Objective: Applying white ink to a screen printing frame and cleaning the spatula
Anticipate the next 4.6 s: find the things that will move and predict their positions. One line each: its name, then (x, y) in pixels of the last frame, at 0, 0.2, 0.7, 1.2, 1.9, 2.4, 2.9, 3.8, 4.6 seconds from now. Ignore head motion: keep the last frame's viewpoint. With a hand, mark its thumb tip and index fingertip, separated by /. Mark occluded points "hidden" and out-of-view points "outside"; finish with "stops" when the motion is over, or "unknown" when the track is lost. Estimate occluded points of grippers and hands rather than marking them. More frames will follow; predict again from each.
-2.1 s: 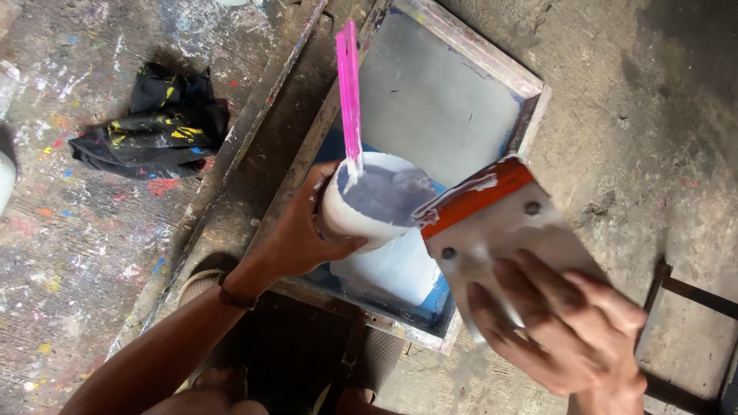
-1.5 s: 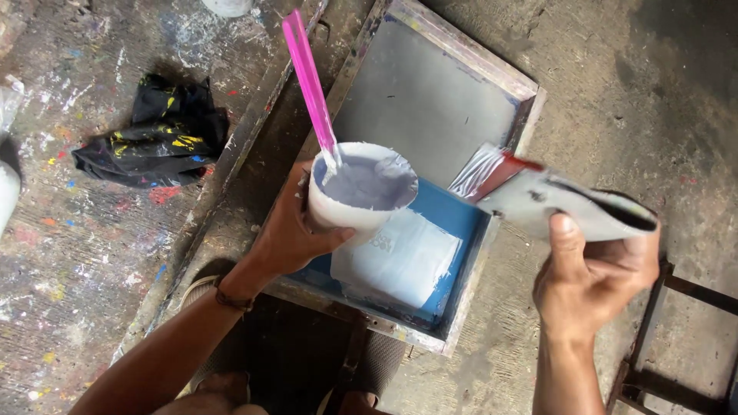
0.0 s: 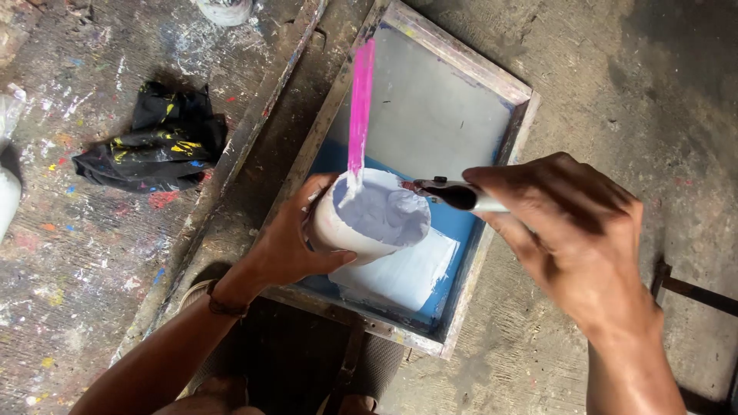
white plastic ink cup: (371, 216) (367, 204) (356, 182) (357, 181) (352, 183) (331, 185) (330, 215) (351, 181) (347, 179)
pink plastic spatula: (360, 118) (358, 117) (324, 91) (317, 94) (327, 103) (271, 78) (299, 84) (286, 87) (298, 88)
metal squeegee with red blade: (455, 195) (442, 201) (428, 216) (437, 217) (408, 212) (510, 203) (483, 178) (464, 183) (428, 196)
left hand: (352, 263)/(348, 182) (358, 251)/(343, 174) (355, 230)/(332, 160) (354, 228)/(329, 161) (354, 226)/(326, 160) (313, 217)/(323, 168) (294, 235)/(323, 176) (354, 213)/(322, 148) (361, 210)/(326, 163)
right hand: (479, 209)/(478, 186) (470, 205)/(456, 189) (441, 244)/(428, 239) (459, 241)/(445, 246) (417, 243)/(409, 231) (520, 211)/(555, 200) (499, 180)/(530, 161) (462, 200)/(508, 192) (430, 207)/(473, 197)

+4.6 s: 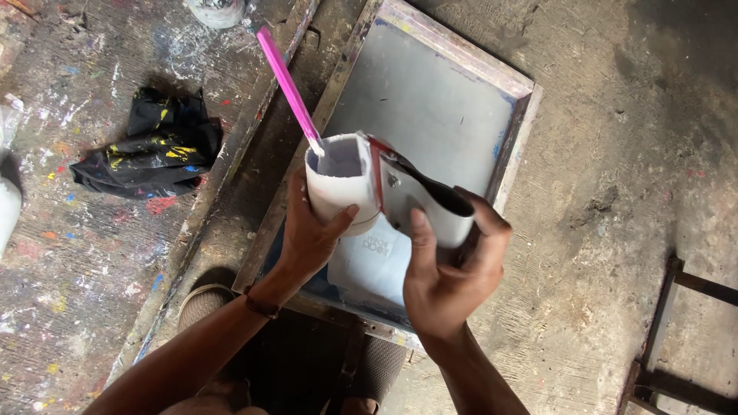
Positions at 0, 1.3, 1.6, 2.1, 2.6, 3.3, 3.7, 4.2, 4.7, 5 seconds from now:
white plastic ink cup: (343, 182) (366, 234) (367, 242) (368, 235) (370, 227) (360, 219) (357, 226) (338, 200) (346, 196) (356, 205)
pink plastic spatula: (291, 92) (329, 130) (345, 139) (340, 126) (334, 112) (321, 101) (326, 113) (310, 81) (356, 87) (390, 108)
metal squeegee with red blade: (419, 198) (494, 225) (507, 232) (496, 226) (472, 248) (467, 249) (495, 252) (399, 302) (399, 318) (399, 318)
left hand: (357, 213)/(321, 166) (356, 275)/(349, 201) (355, 283)/(356, 209) (352, 276)/(351, 195) (355, 268)/(352, 187) (344, 262)/(335, 186) (342, 258)/(338, 193) (305, 216)/(330, 170) (298, 191)/(337, 177) (310, 189)/(345, 183)
right hand: (422, 210)/(465, 199) (503, 228)/(540, 220) (521, 234)/(567, 225) (512, 234)/(555, 231) (463, 245)/(496, 247) (462, 258)/(486, 248) (496, 268)/(537, 266) (401, 309)/(389, 301) (432, 242)/(432, 215) (442, 161)/(398, 135)

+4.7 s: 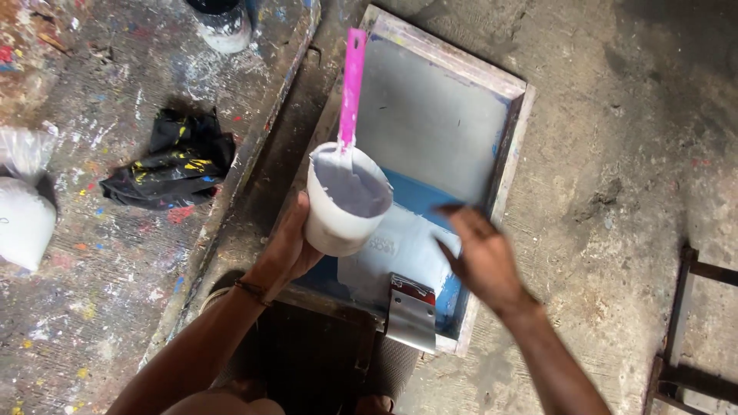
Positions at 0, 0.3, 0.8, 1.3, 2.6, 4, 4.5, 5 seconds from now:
white plastic ink cup: (347, 199) (358, 207) (349, 208) (357, 223) (350, 217) (375, 221) (367, 226) (372, 232)
pink plastic spatula: (351, 97) (384, 115) (395, 190) (396, 194) (370, 200) (402, 254) (366, 244) (391, 227)
left hand: (302, 196)/(338, 183) (313, 195)/(347, 188) (302, 181)/(340, 177) (320, 187)/(358, 189) (318, 184)/(351, 189) (336, 188)/(353, 186) (342, 192)/(380, 202) (347, 198)/(377, 208)
right hand: (433, 240)/(430, 213) (433, 159)/(389, 137) (456, 191)/(400, 172) (453, 184)/(429, 172) (425, 190)/(402, 173) (429, 244)/(453, 268) (409, 230)/(413, 219) (436, 213)/(401, 200)

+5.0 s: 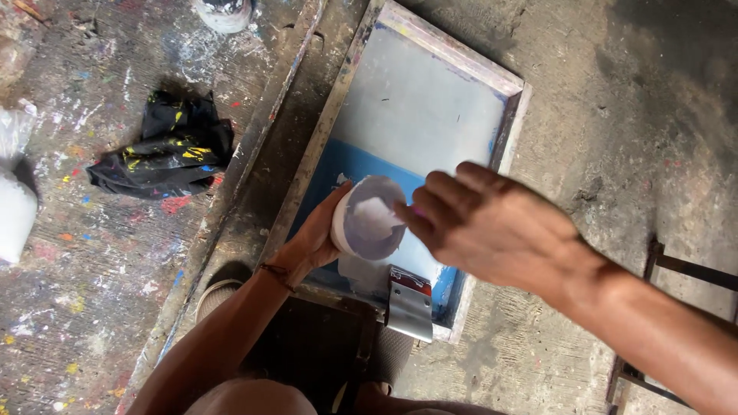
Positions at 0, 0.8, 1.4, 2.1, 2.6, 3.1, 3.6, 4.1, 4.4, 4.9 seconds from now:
white plastic ink cup: (369, 219) (367, 216) (372, 202) (380, 217) (370, 199) (378, 195) (380, 207) (372, 211) (375, 215) (376, 200)
pink plastic spatula: (398, 214) (387, 191) (420, 211) (421, 203) (393, 167) (425, 193) (411, 243) (370, 226) (382, 180) (428, 203)
left hand: (345, 184)/(373, 194) (343, 183)/(370, 190) (333, 169)/(356, 166) (348, 182)/(372, 184) (339, 171)/(365, 173) (337, 162)/(359, 162) (345, 171)/(361, 171) (345, 179)/(377, 183) (348, 184)/(372, 187) (338, 167)/(353, 165)
right hand: (443, 201)/(410, 187) (418, 186)/(423, 168) (455, 215)/(465, 229) (446, 205)/(457, 204) (445, 163)/(440, 146) (463, 205)/(470, 213) (437, 245)/(455, 263) (417, 216)/(404, 193) (432, 172)/(426, 157) (476, 214)/(469, 218)

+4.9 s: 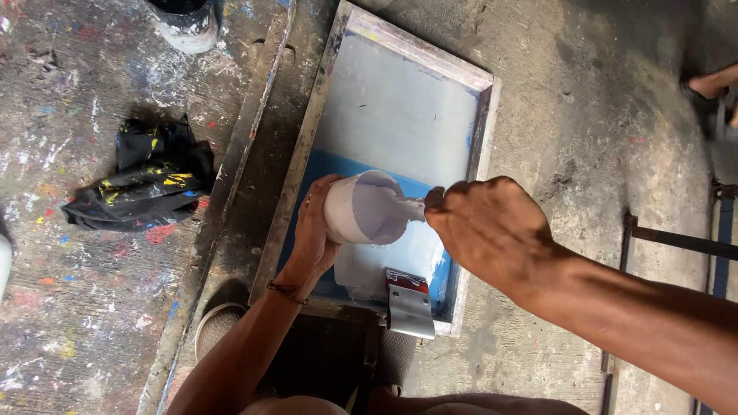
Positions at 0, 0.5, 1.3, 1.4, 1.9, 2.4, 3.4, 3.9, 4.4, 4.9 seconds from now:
white plastic ink cup: (364, 209) (380, 228) (362, 207) (363, 207) (368, 216) (357, 214) (371, 227) (354, 227) stops
pink plastic spatula: (417, 207) (404, 250) (400, 184) (404, 192) (408, 242) (373, 235) (395, 252) (398, 217) (392, 240) (399, 232)
left hand: (323, 180)/(337, 177) (345, 192)/(359, 191) (323, 186)/(343, 180) (320, 185)/(340, 177) (326, 186)/(344, 180) (328, 189)/(359, 188) (337, 189)/(352, 188) (327, 196)/(352, 193) (326, 192)/(352, 196) (331, 194)/(357, 196)
right hand: (464, 213)/(457, 217) (443, 246)/(459, 255) (450, 185)/(455, 181) (446, 195)/(466, 205) (430, 243)/(443, 253) (416, 236)/(392, 215) (415, 236)/(437, 255) (408, 212)/(401, 213) (408, 258)/(400, 239) (426, 258)/(411, 244)

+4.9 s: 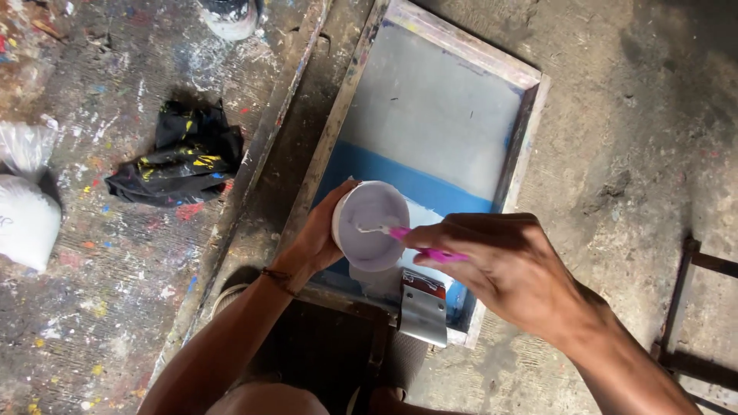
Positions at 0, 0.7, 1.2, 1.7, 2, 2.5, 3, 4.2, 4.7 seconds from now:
white plastic ink cup: (370, 226) (371, 223) (366, 231) (368, 230) (360, 208) (327, 150) (265, 116) (173, 45) (173, 45)
pink plastic spatula: (404, 236) (421, 233) (434, 235) (427, 229) (353, 194) (321, 100) (240, 64) outside outside
metal squeegee with red blade: (423, 308) (423, 308) (423, 308) (423, 308) (423, 308) (423, 308) (423, 308) (428, 307) (467, 276)
left hand: (349, 186)/(377, 191) (351, 185)/(376, 193) (349, 188)/(372, 194) (348, 187)/(371, 191) (334, 164)/(355, 177) (307, 181)/(279, 132) (286, 143)/(244, 100) (345, 219)/(347, 202) (329, 220)/(336, 200)
right hand: (430, 268)/(414, 251) (429, 261)/(417, 241) (416, 244)/(405, 231) (406, 254)/(405, 195) (374, 252)/(398, 144) (325, 190)/(376, 113) (326, 151)/(356, 86) (423, 335)/(418, 300) (459, 263)/(469, 264)

